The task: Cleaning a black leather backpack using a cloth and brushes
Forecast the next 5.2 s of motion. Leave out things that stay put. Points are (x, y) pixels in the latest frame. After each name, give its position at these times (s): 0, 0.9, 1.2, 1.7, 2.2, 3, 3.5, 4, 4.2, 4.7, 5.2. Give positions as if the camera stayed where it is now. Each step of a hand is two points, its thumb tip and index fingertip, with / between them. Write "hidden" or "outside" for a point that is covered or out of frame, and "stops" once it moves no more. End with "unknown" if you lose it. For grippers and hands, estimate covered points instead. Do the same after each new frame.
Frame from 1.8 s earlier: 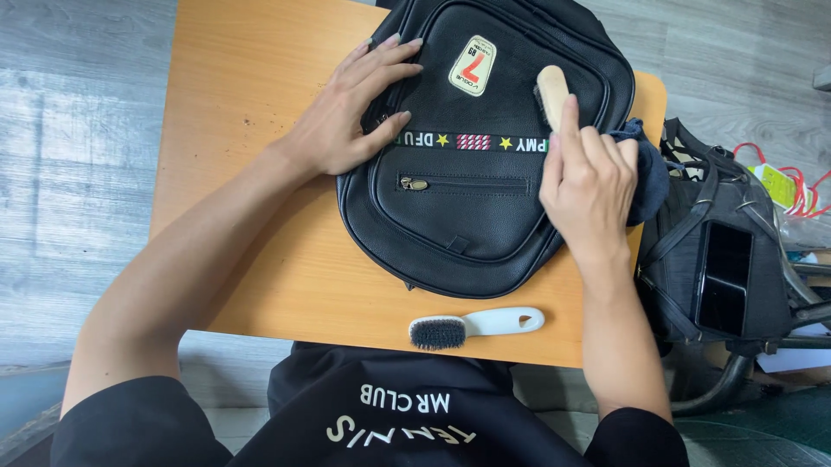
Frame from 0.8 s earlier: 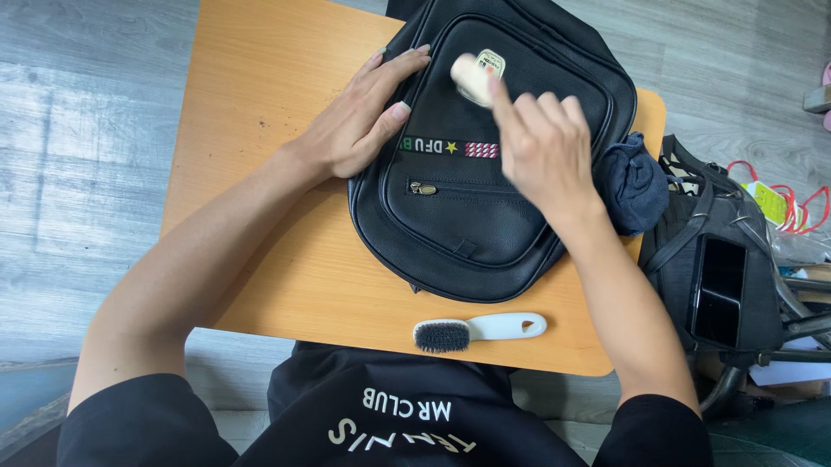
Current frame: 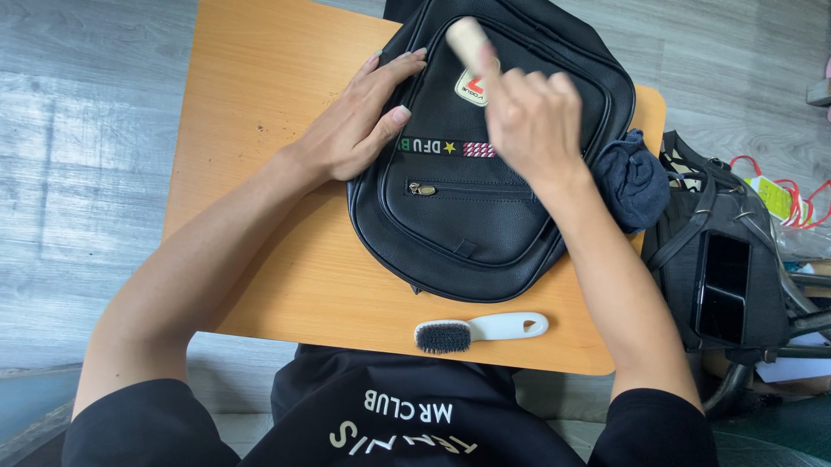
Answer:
wooden brush: (483, 67) (570, 106) (562, 127) (606, 127) (593, 148) (613, 117) (533, 130) (545, 102) (499, 111) (547, 129) (547, 117)
left hand: (406, 110)/(422, 66) (408, 111)/(427, 80) (408, 111)/(427, 80) (409, 112)/(428, 82) (409, 111)/(429, 81) (409, 111)/(431, 82) (411, 111)/(430, 84) (410, 113)/(426, 87) (409, 115)/(417, 91) (404, 116)/(386, 120) (408, 116)/(416, 93)
right hand: (491, 87)/(484, 44) (565, 121)/(575, 77) (560, 142)/(562, 98) (602, 147)/(605, 108) (592, 165)/(593, 128) (604, 133)/(616, 96) (536, 146)/(531, 110) (535, 109)/(547, 96) (509, 132)/(511, 92) (547, 135)/(554, 112) (545, 135)/(560, 96)

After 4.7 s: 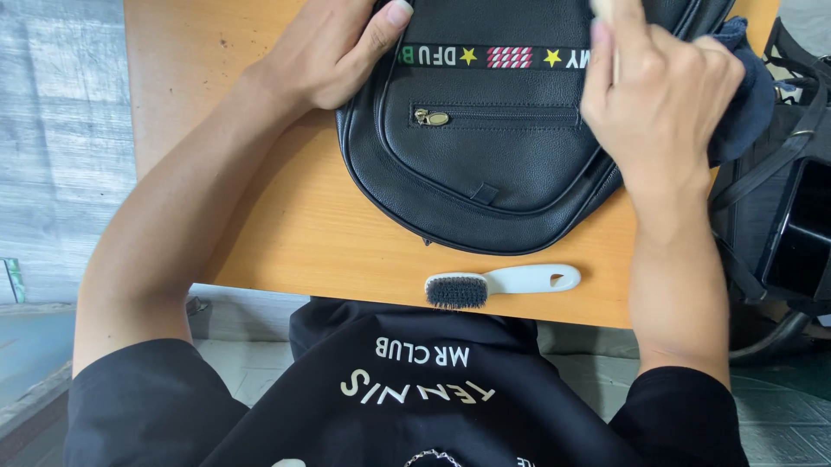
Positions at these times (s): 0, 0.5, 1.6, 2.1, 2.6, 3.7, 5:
wooden brush: (606, 19) outside (434, 56) outside hidden outside outside
dark blue cloth: (743, 93) (743, 93) (743, 93) (693, 97) (587, 27) outside outside
left hand: (399, 11)/(380, 21) (398, 11)/outside (407, 37)/(406, 19) outside (403, 28)/outside (402, 36)/outside (383, 68)/outside
right hand: (604, 30)/outside (601, 30)/outside (502, 107)/(542, 14) (681, 101)/(737, 55) (581, 54)/outside outside outside

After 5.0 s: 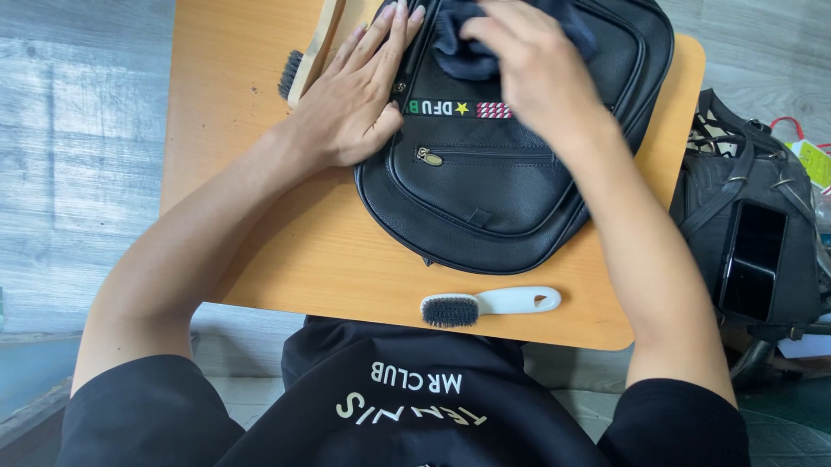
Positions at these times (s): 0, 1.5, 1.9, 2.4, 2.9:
black leather backpack: (506, 110) (506, 110) (524, 85) (527, 56) (461, 33)
dark blue cloth: (487, 36) (653, 160) (671, 162) (647, 182) (644, 166)
left hand: (391, 115)/(414, 21) (466, 252)/(512, 218) (486, 252)/(505, 214) (543, 159)/(535, 85) (402, 18)/outside
right hand: (516, 50)/(476, 30) (640, 171)/(648, 147) (668, 168)/(672, 145) (670, 165)/(669, 147) (678, 168)/(670, 150)

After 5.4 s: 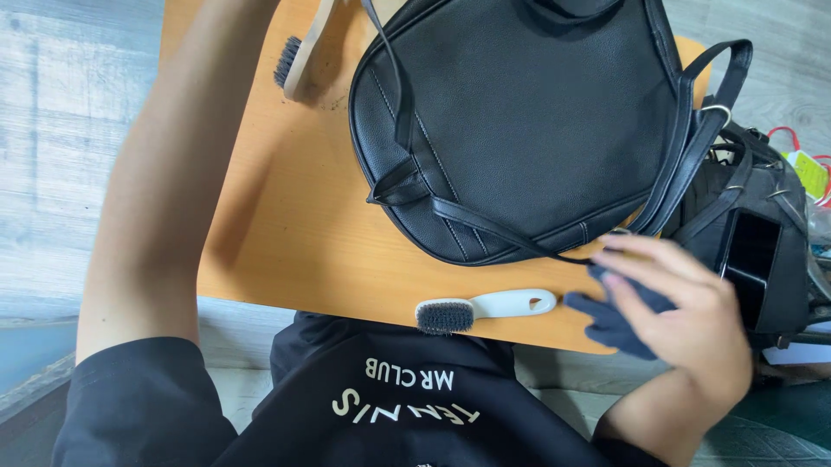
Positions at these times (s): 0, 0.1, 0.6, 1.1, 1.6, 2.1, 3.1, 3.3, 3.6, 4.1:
dark blue cloth: (623, 311) (673, 273) (656, 260) (657, 278) (602, 305) (599, 316) (635, 304) (676, 283) (526, 225) (168, 75)
right hand: (614, 273)/(602, 252) (665, 217)/(671, 199) (671, 195)/(688, 207) (633, 233)/(663, 218) (583, 271)/(587, 254) (589, 262)/(578, 255) (668, 271)/(664, 262) (778, 275)/(739, 268) (597, 261)/(598, 210) (508, 316)/(512, 289)

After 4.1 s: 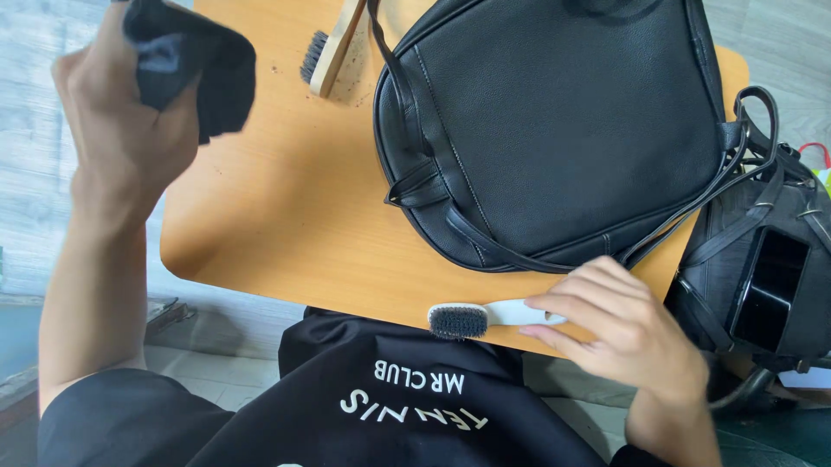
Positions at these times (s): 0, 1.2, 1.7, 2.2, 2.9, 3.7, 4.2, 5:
dark blue cloth: (192, 67) (263, 79) (246, 99) stops
white plastic brush: (497, 315) (618, 160) (545, 120) (614, 103) (562, 128) (513, 171) (529, 164) (501, 182)
left hand: (192, 78)/(208, 47) (332, 91)/(298, 17) (461, 169)/(448, 70) (459, 170)/(444, 73) (463, 168)/(445, 75) (469, 164)/(451, 72) (443, 149)/(453, 71) (449, 144)/(449, 72)
right hand: (523, 332)/(529, 304) (621, 186)/(638, 137) (546, 149)/(549, 108) (587, 135)/(597, 95) (568, 154)/(573, 115) (528, 183)/(523, 154) (539, 183)/(532, 156) (513, 203)/(500, 175)

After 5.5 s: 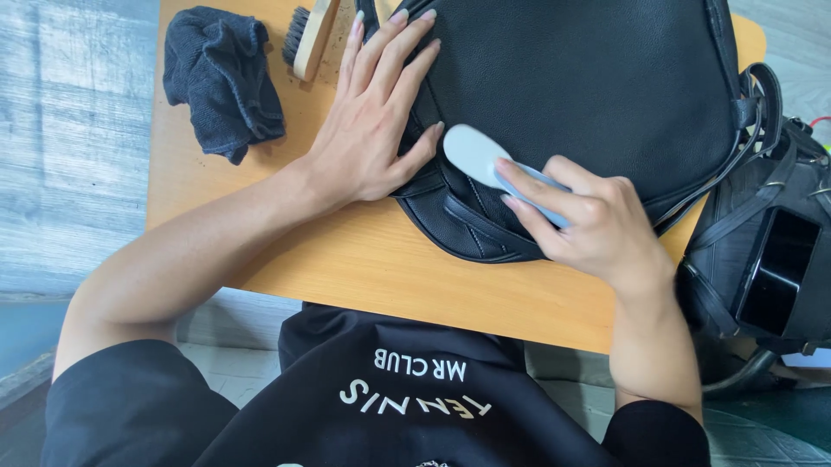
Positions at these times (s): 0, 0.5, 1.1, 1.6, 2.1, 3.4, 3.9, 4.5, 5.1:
white plastic brush: (506, 173) (508, 185) (524, 206) (502, 195) (493, 185) (555, 131) (541, 139) stops
left hand: (444, 128)/(442, 44) (438, 125)/(440, 44) (441, 126)/(441, 43) (443, 123)/(442, 42) (436, 122)/(444, 46) (441, 120)/(454, 80) (440, 126)/(440, 103) (439, 128)/(440, 108) (460, 146)/(449, 113)
right hand: (518, 197)/(501, 166) (522, 209)/(504, 178) (534, 224)/(513, 194) (513, 217)/(498, 184) (504, 210)/(493, 180) (552, 158)/(554, 121) (542, 162)/(541, 127) (537, 162)/(536, 127) (541, 158)/(539, 121)

